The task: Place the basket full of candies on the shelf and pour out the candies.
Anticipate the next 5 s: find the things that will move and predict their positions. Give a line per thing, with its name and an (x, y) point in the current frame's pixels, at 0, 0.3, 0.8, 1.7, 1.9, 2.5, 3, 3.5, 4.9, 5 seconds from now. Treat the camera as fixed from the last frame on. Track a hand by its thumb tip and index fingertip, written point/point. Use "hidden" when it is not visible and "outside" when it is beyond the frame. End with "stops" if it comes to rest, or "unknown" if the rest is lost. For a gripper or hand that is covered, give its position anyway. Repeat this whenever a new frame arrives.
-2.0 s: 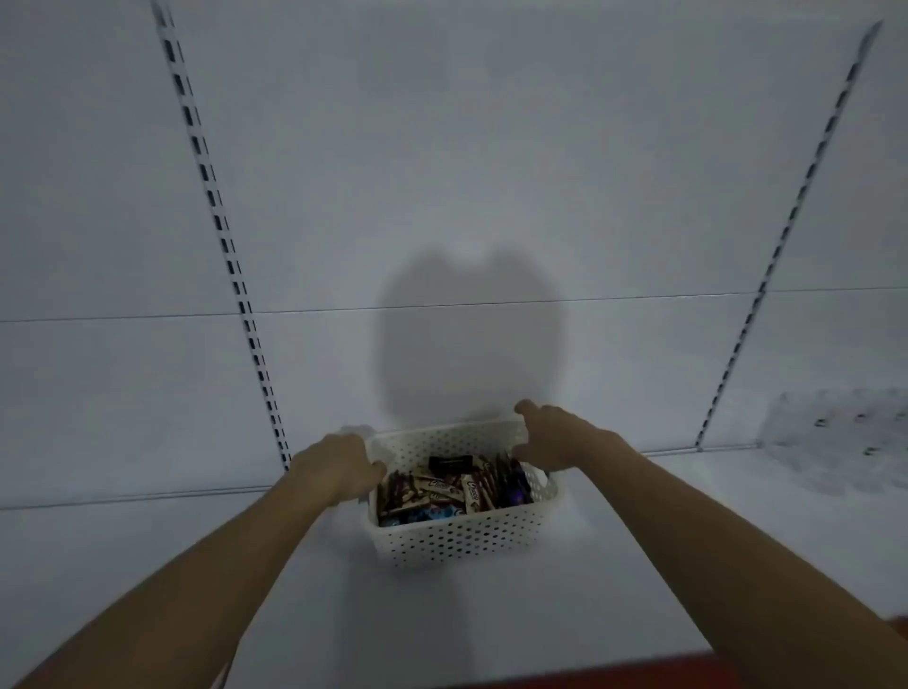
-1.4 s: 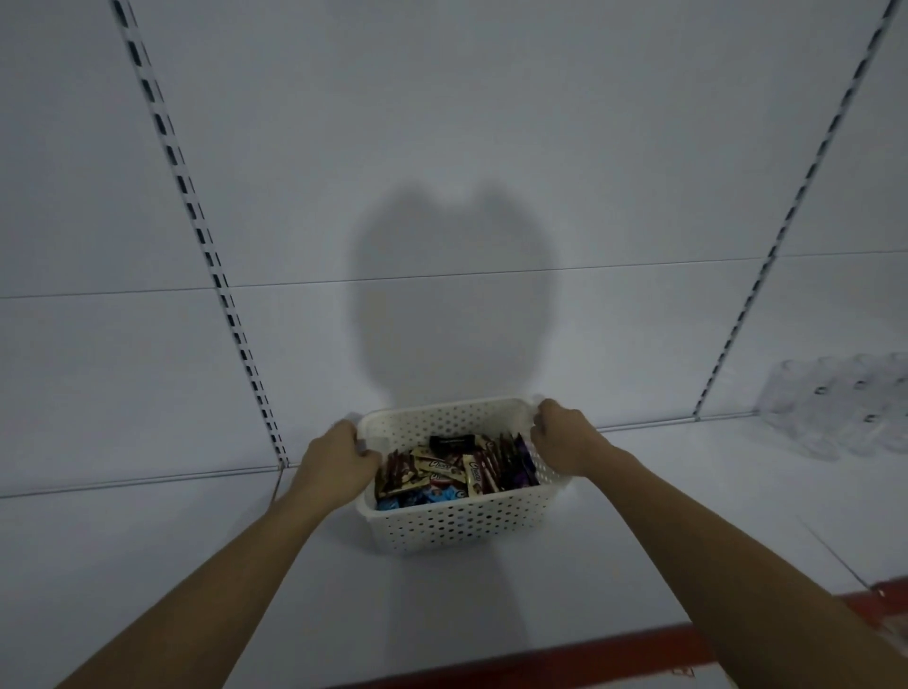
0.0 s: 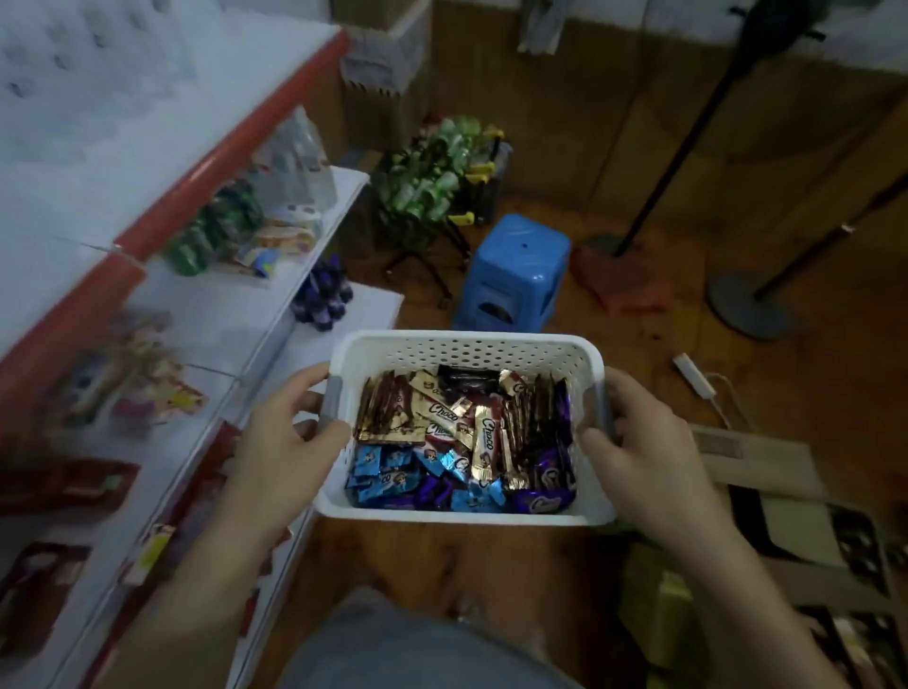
white perforated plastic basket: (465, 428) (588, 387) (695, 202) outside outside outside outside outside hidden hidden
heap of assorted wrapped candies: (463, 440) (584, 396) (683, 209) outside outside outside outside outside hidden hidden
left hand: (341, 419)/(353, 365) (478, 370)/(509, 319) (613, 179)/(635, 139) outside outside outside outside outside unknown
right hand: (582, 424)/(569, 395) (689, 400)/(686, 386) (781, 226)/(783, 202) outside outside outside outside outside unknown

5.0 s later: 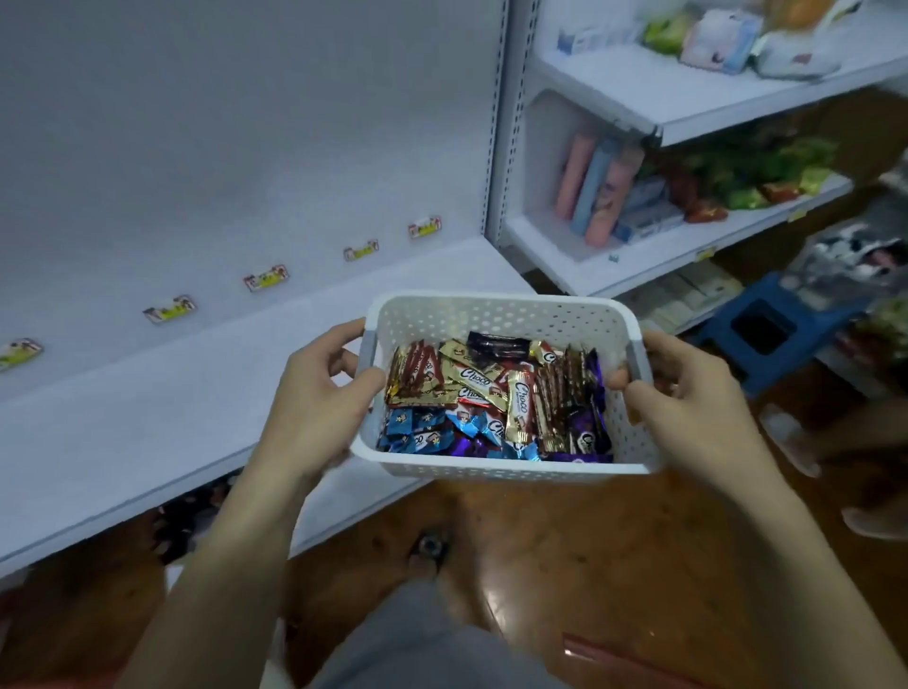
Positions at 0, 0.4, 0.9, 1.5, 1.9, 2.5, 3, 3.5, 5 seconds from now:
white perforated plastic basket: (504, 388) (328, 234) (242, 319) (210, 404) (215, 388) (202, 355) (220, 353) (222, 344) (218, 322)
heap of assorted wrapped candies: (494, 401) (362, 303) (273, 349) (256, 365) (258, 352) (248, 336) hidden hidden (256, 341)
left hand: (376, 365)/(387, 316) (266, 276)/(264, 246) (194, 340)/(195, 328) (192, 376)/(200, 369) (200, 360)/(215, 350) (208, 361)/(214, 341) (211, 354)/(212, 332) (177, 333)/(215, 328) (177, 303)/(181, 297)
right hand: (615, 376)/(606, 340) (434, 258)/(429, 234) (320, 317)/(314, 311) (298, 345)/(312, 337) (300, 335)/(310, 326) (281, 306)/(288, 302) (296, 327)/(303, 296) (299, 332)/(299, 301) (275, 283)/(281, 268)

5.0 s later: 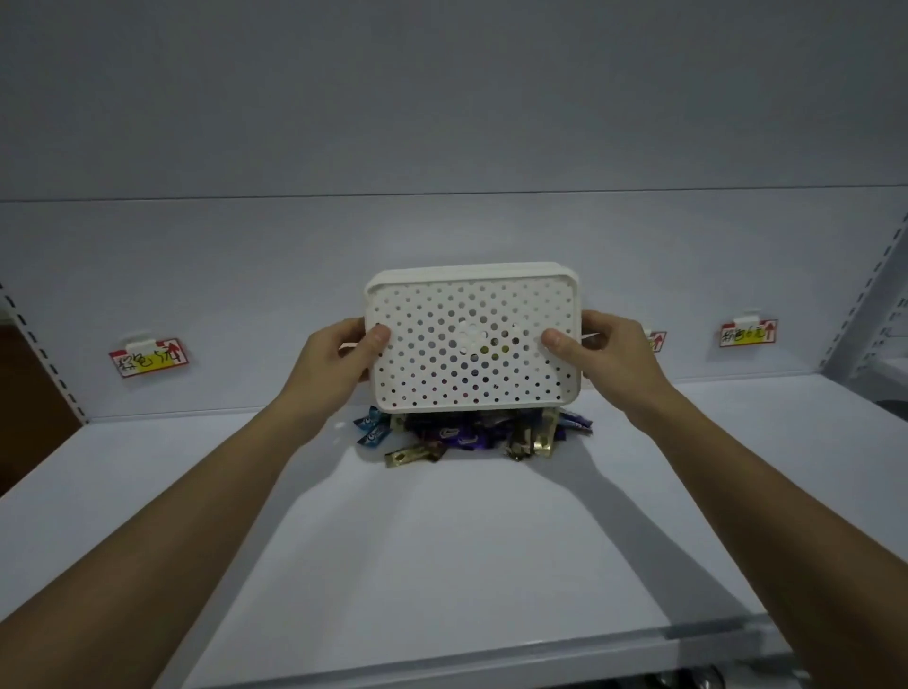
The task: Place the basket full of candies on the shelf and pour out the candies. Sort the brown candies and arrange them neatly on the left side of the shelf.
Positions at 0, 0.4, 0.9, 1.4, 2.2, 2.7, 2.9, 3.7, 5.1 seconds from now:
white perforated plastic basket: (474, 338) (494, 315) (606, 307) outside outside outside outside outside hidden
heap of assorted wrapped candies: (472, 433) (498, 432) stops
left hand: (381, 327)/(387, 327) (395, 273)/(402, 305) (479, 332)/(471, 289) (670, 365)/(672, 287) outside outside outside (624, 382)/(595, 354) (431, 440)/(433, 403)
right hand: (545, 334)/(550, 319) (562, 286)/(561, 307) (682, 311)/(647, 310) outside outside outside outside (714, 390)/(714, 341) (523, 447)/(513, 420)

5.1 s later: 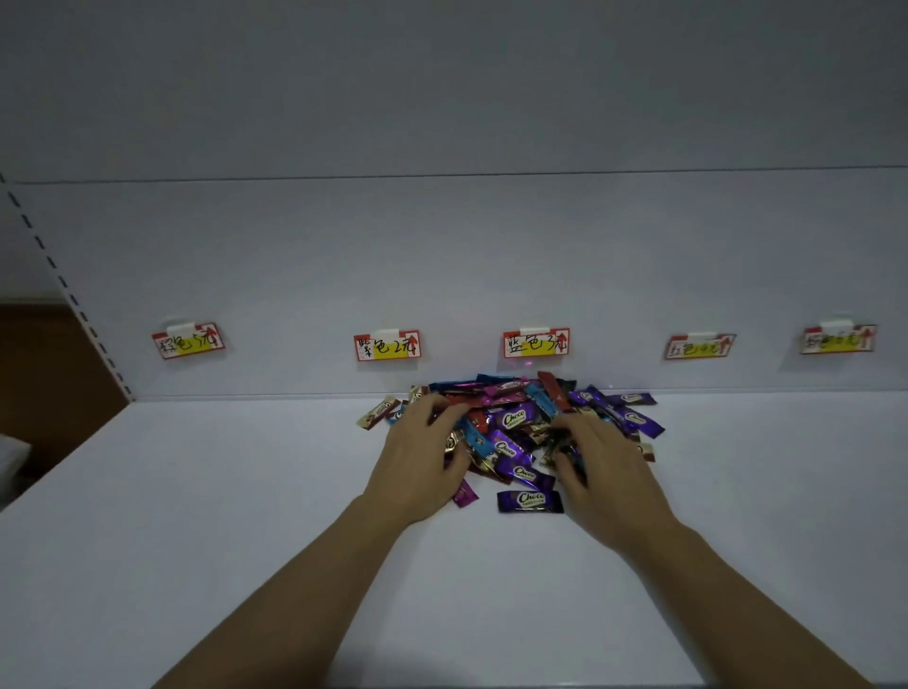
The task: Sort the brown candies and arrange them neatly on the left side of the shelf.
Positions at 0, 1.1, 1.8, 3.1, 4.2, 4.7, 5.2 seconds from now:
brown and gold candy bar: (377, 412) (384, 409) (371, 419) (274, 420) hidden (187, 406) (187, 406)
brown and gold candy bar: hidden (430, 450) (436, 422) (340, 404) (238, 408) stops
left hand: (462, 442)/(465, 402) (373, 424)/(380, 418) (377, 424)/(356, 406) (259, 416)/(273, 413) (204, 422)/(214, 400) (372, 414)/(386, 405) (383, 433)/(380, 431)
right hand: (562, 457)/(552, 426) (452, 436)/(437, 417) (443, 437)/(435, 410) (360, 408)/(352, 388) (298, 415)/(294, 393) (431, 399)/(415, 395) (427, 443)/(400, 435)

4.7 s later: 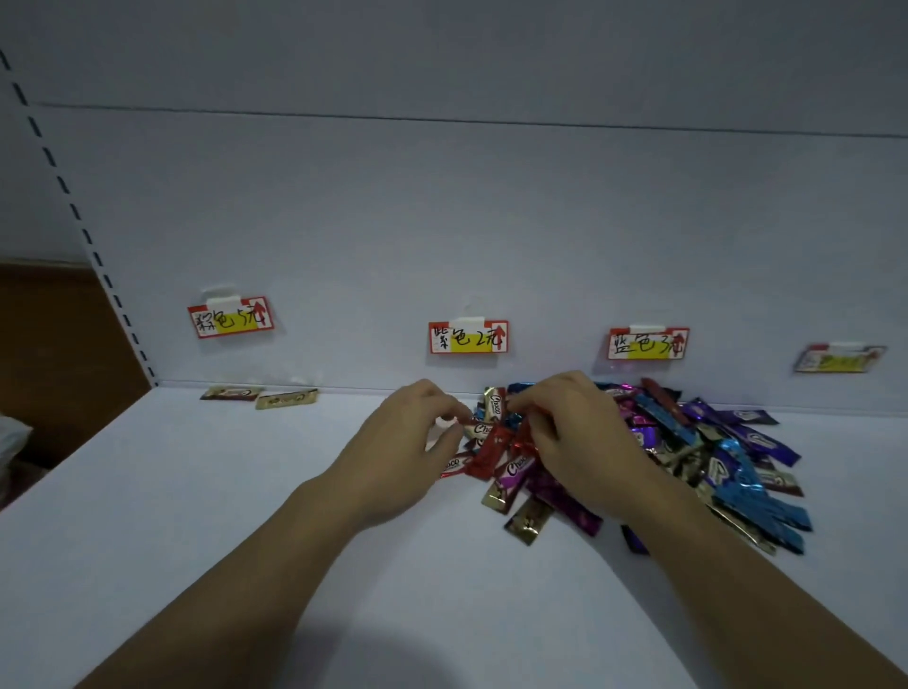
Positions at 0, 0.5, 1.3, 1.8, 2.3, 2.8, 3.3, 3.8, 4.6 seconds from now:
brown and gold candy bar: hidden hidden (451, 428) (431, 409) (435, 411) (244, 390) (240, 408) (220, 409) (220, 409)
brown and gold candy bar: hidden hidden hidden (494, 453) (494, 422) (346, 391) (285, 405) (288, 406) (294, 407)
left hand: (460, 420)/(473, 409) (466, 443)/(459, 440) (427, 415)/(441, 413) (409, 413)/(420, 415) (416, 420)/(417, 420) (224, 389)/(235, 382) (208, 404)/(221, 393) (321, 408)/(333, 385) (495, 419)/(496, 381)
right hand: (532, 406)/(508, 399) (529, 461)/(495, 448) (513, 472)/(494, 460) (513, 448)/(507, 441) (505, 437)/(514, 426) (358, 384)/(349, 385) (296, 404)/(285, 393) (477, 400)/(465, 382) (570, 489)/(551, 447)

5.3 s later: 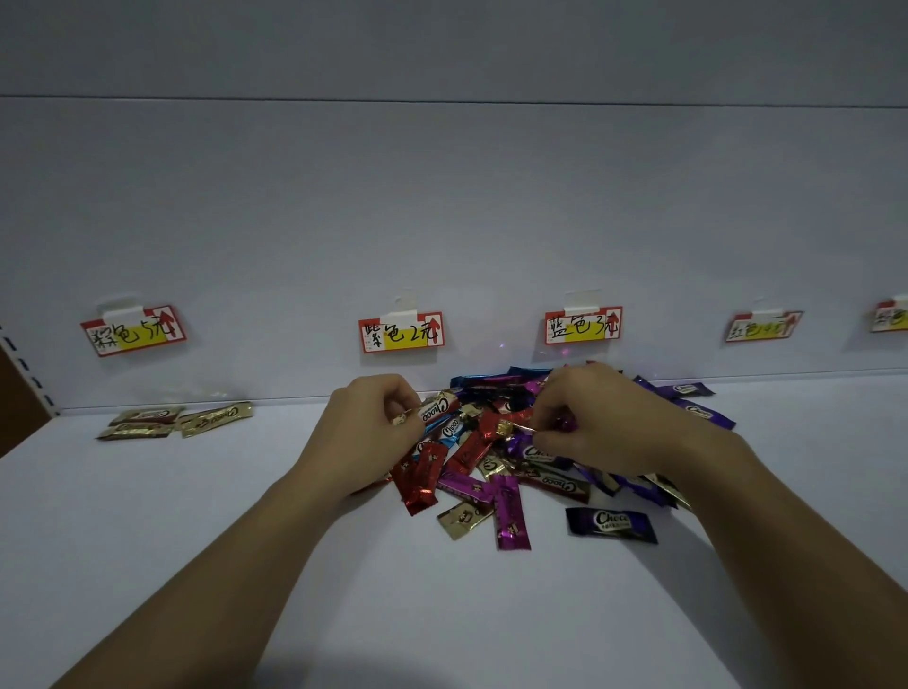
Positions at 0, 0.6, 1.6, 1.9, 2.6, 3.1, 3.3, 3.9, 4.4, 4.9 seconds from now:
brown and gold candy bar: (431, 411) (349, 417) (132, 429) stops
brown and gold candy bar: (516, 428) (467, 416) (209, 413) stops
brown and gold candy bar: (464, 516) (464, 516) (464, 516) (464, 516) (464, 516) (462, 505) (460, 498) (439, 457) (399, 425) (132, 407)
brown and gold candy bar: hidden hidden hidden hidden hidden hidden (479, 408) (482, 393) (463, 380) (241, 395)
left hand: (421, 411)/(418, 408) (341, 411)/(348, 414) (126, 424)/(137, 410) (248, 421)/(258, 393) (488, 528)/(472, 487) (488, 515)/(476, 482) (483, 504)/(480, 477) (423, 460)/(432, 455) (372, 430)/(388, 421) (121, 413)/(130, 399)
right hand: (531, 433)/(531, 438) (468, 410)/(458, 405) (226, 405)/(222, 398) (419, 395)/(409, 375) (509, 421)/(484, 421) (477, 411)/(459, 384) (483, 411)/(467, 387) (499, 387)/(493, 382) (477, 377)/(448, 360) (248, 378)/(255, 386)

